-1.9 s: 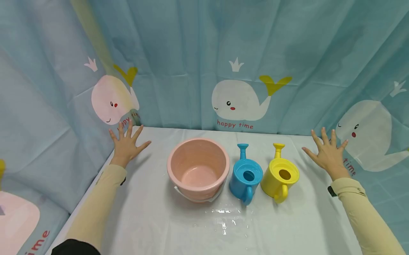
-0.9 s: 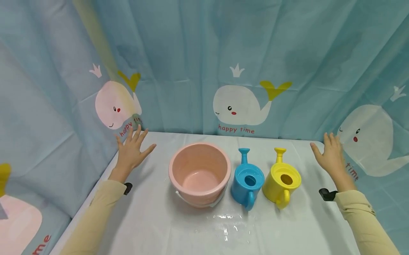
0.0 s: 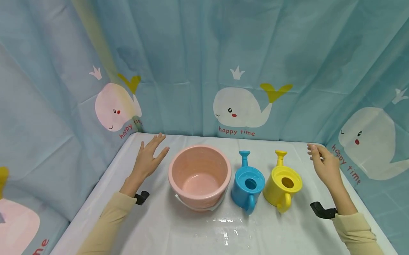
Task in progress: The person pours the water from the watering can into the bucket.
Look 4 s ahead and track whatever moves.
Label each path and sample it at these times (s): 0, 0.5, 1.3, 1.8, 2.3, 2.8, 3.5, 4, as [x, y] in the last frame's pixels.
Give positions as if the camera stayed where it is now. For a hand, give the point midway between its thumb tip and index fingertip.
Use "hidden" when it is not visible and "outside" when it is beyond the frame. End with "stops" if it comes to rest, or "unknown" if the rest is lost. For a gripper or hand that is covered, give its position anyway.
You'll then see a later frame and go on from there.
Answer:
left hand: [162, 143] [176, 146] [190, 149] stops
right hand: [309, 147] [300, 152] [275, 174] [262, 190] [255, 199] [245, 203] [249, 204] [256, 202]

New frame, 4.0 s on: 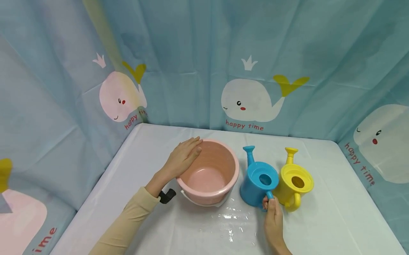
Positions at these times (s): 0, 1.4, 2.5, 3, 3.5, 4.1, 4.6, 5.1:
blue watering can: [259, 183] [268, 173] [257, 172] [256, 171] [253, 167] [251, 165] stops
right hand: [264, 202] [285, 188] [278, 179] [278, 176] [273, 170] [271, 164] [269, 162] [270, 161]

